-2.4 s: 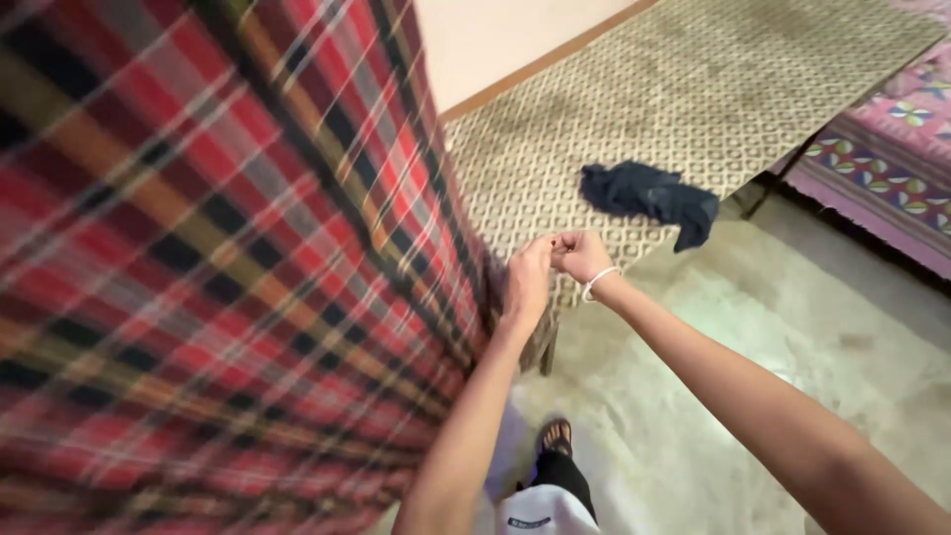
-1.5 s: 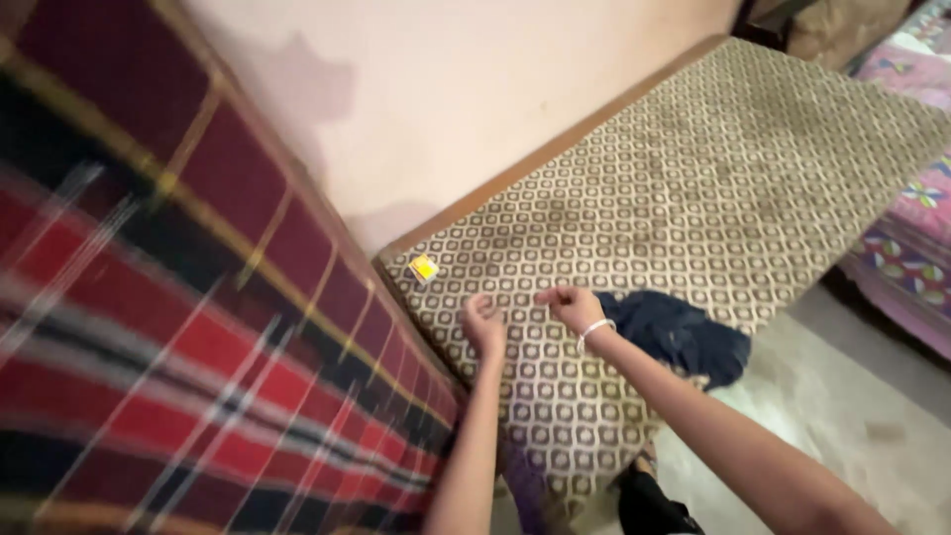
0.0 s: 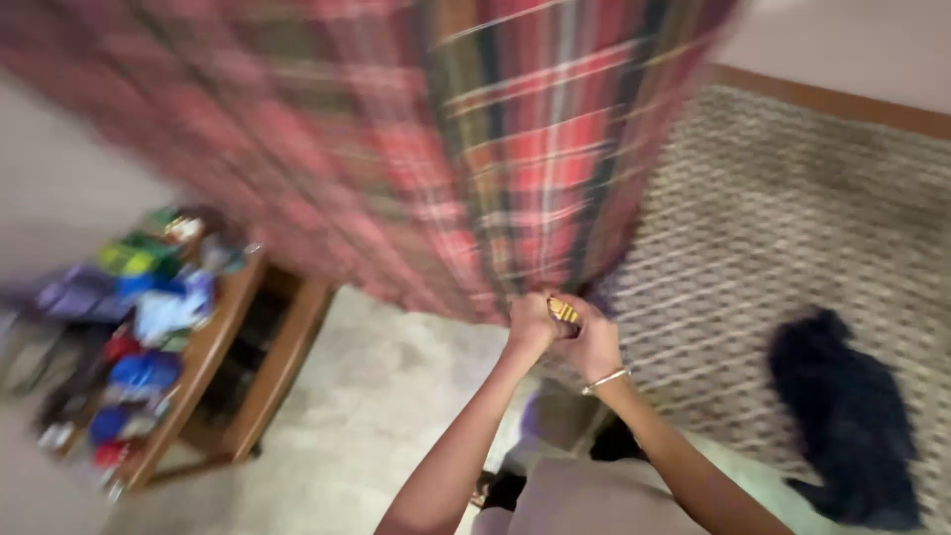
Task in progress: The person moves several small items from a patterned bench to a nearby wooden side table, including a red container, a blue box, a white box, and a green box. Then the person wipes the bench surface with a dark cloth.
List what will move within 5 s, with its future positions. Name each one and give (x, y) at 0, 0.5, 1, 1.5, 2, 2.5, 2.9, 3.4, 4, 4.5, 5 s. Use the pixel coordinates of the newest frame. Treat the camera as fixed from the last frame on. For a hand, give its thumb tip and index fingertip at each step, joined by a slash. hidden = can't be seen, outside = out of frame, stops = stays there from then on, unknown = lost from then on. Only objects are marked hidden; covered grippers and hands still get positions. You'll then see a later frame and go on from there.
small yellow box: (563, 311) (264, 391) (103, 369) (123, 322) (111, 340) hidden hidden hidden hidden hidden hidden
left hand: (575, 330)/(559, 300) (306, 383)/(275, 374) (153, 366)/(171, 365) (145, 331)/(117, 336) (155, 368)/(135, 367) (104, 388)/(69, 391) (133, 380)/(114, 365) (247, 369)/(283, 363) (470, 411)/(488, 396) (661, 470)/(673, 454) (810, 419)/(806, 391)
right hand: (555, 334)/(560, 296) (285, 412)/(258, 377) (145, 382)/(126, 350) (156, 326)/(143, 308) (144, 335)/(120, 330) (143, 317)/(127, 314) (32, 401)/(0, 385) (245, 371)/(256, 368) outside outside (839, 447)/(897, 414)

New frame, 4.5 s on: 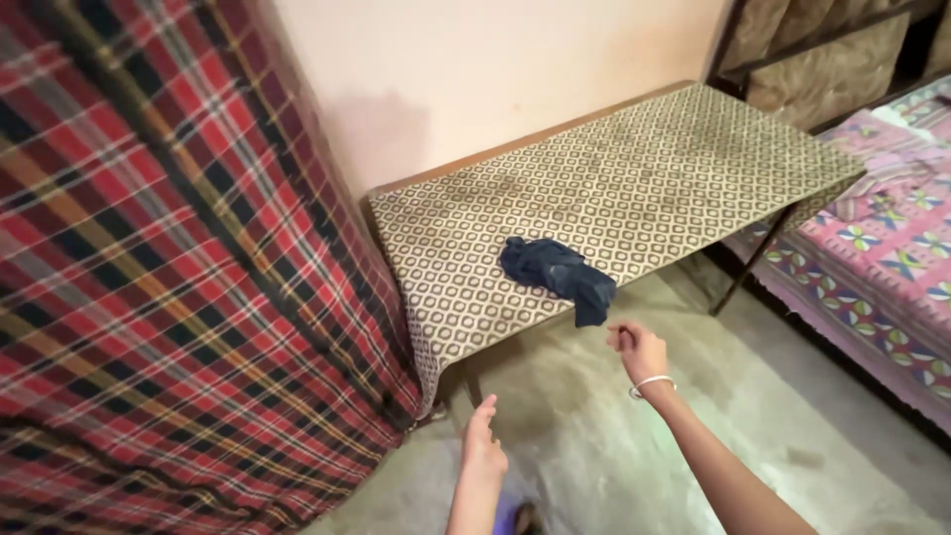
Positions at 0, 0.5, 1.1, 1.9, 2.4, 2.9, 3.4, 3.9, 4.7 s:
dark navy cloth: (559, 273) (525, 256) (689, 216) (752, 152) (716, 132) (737, 142) (777, 124) (750, 109) (738, 95)
left hand: (493, 410)/(492, 395) (513, 296)/(499, 288) (630, 224)/(630, 226) (692, 181)/(663, 177) (698, 200)/(664, 178) (710, 191)/(669, 172) (697, 173)/(666, 162) (681, 152)/(662, 144) (646, 195)/(620, 195)
right hand: (625, 334)/(611, 327) (528, 292)/(523, 253) (722, 207)/(714, 211) (782, 165)/(764, 150) (720, 167)/(712, 161) (748, 158)/(734, 148) (747, 154)/(726, 152) (725, 112)/(715, 103) (726, 128)/(717, 115)

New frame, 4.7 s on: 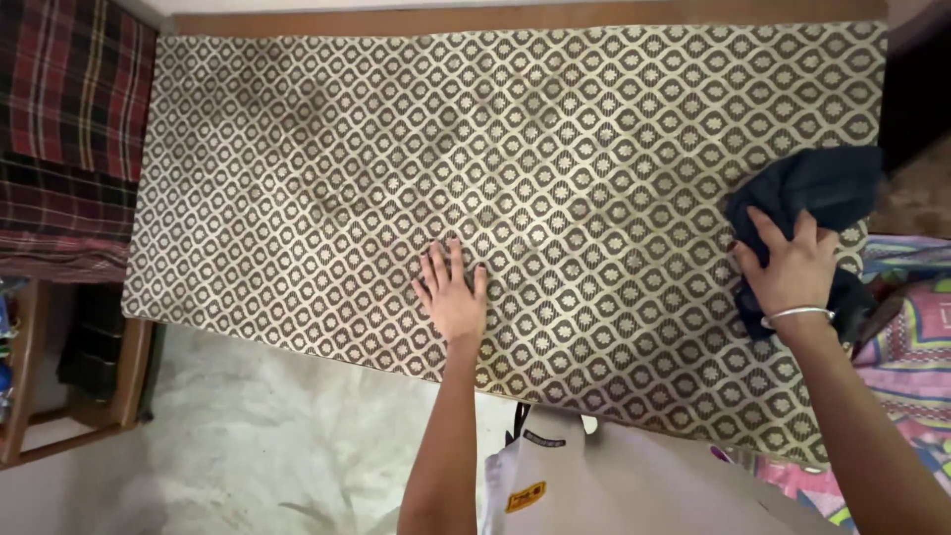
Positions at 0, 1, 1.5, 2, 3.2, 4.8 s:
dark navy cloth: (802, 223) (803, 233) (744, 254) (683, 275) (610, 242) hidden
left hand: (479, 267)/(451, 240) (387, 243)/(365, 214) (389, 250)/(370, 220) (323, 301)/(296, 281) (192, 169)/(162, 148) (187, 176)/(184, 170)

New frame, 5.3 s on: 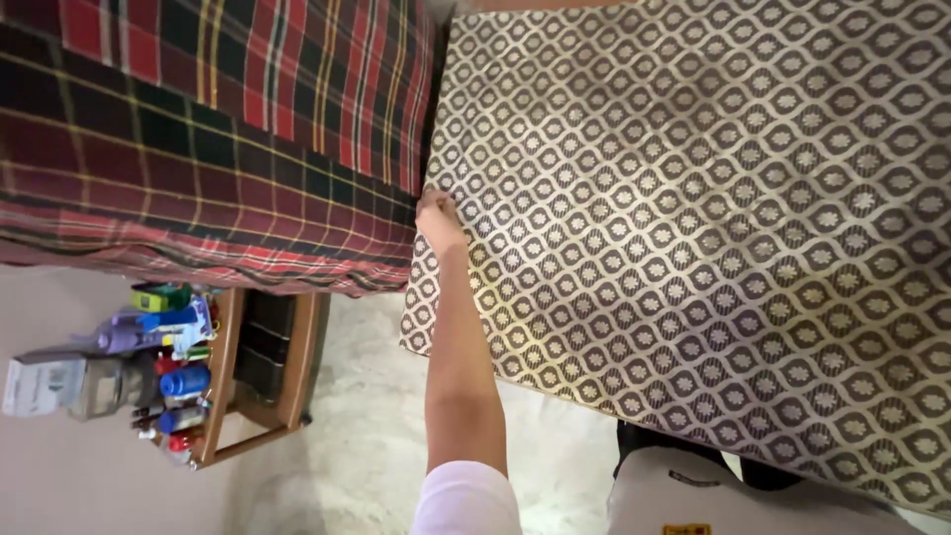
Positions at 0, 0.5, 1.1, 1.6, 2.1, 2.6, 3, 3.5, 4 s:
left hand: (448, 201)/(447, 195) (439, 201)/(422, 190) (544, 180)/(509, 153) outside outside outside outside outside outside

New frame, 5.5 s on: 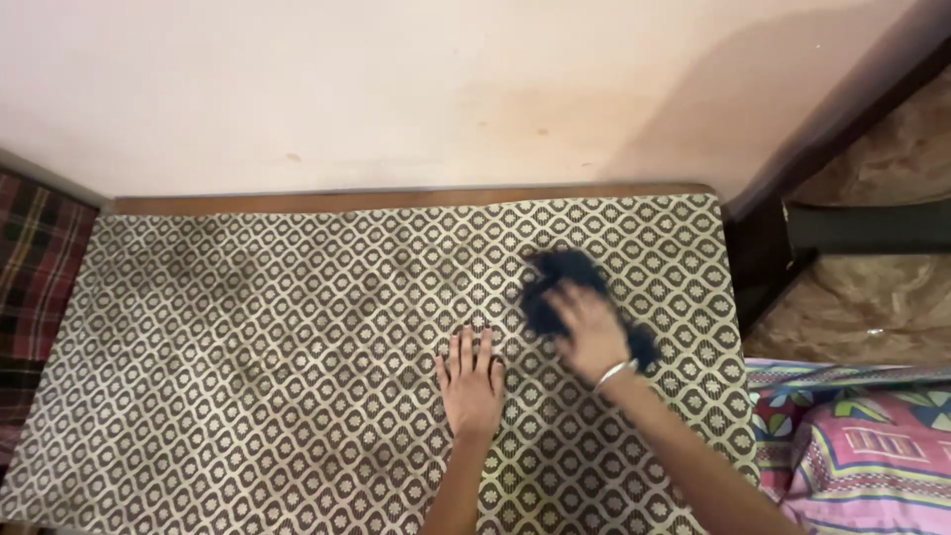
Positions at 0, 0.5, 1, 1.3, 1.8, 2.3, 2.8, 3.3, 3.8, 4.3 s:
dark navy cloth: (572, 300) (635, 241) (609, 188) (746, 219) (539, 348) outside (479, 449) outside outside outside
left hand: (495, 360)/(486, 328) (507, 359)/(492, 322) (513, 369)/(499, 330) (509, 372)/(494, 333) (456, 411)/(444, 374) (439, 456)/(430, 403) (408, 495)/(401, 451) outside outside outside
right hand: (557, 339)/(553, 290) (564, 266)/(568, 226) (628, 228)/(634, 182) (744, 242)/(772, 206) (540, 405)/(545, 358) outside outside/(484, 500) outside outside outside

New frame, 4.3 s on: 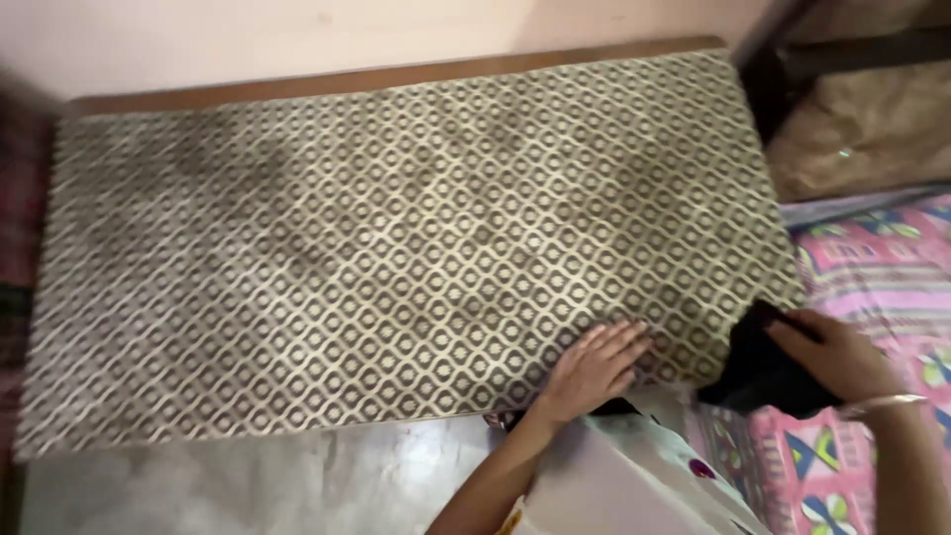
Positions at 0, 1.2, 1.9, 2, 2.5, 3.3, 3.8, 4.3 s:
dark navy cloth: (765, 366) (487, 187) (592, 76) (558, 77) (400, 86) (423, 78) (401, 74) (495, 101)
left hand: (626, 375)/(638, 339) (571, 281)/(574, 266) (577, 162)/(571, 133) (577, 171)/(572, 139) (537, 157)/(537, 144) (459, 183)/(450, 155) (462, 179)/(451, 145) (458, 177)/(447, 173)
right hand: (765, 332)/(775, 318) (546, 112)/(542, 98) (582, 52)/(593, 38) (538, 50)/(547, 37) (418, 57)/(419, 46) (426, 69)/(430, 48) (435, 37)/(479, 20) (436, 114)/(455, 93)

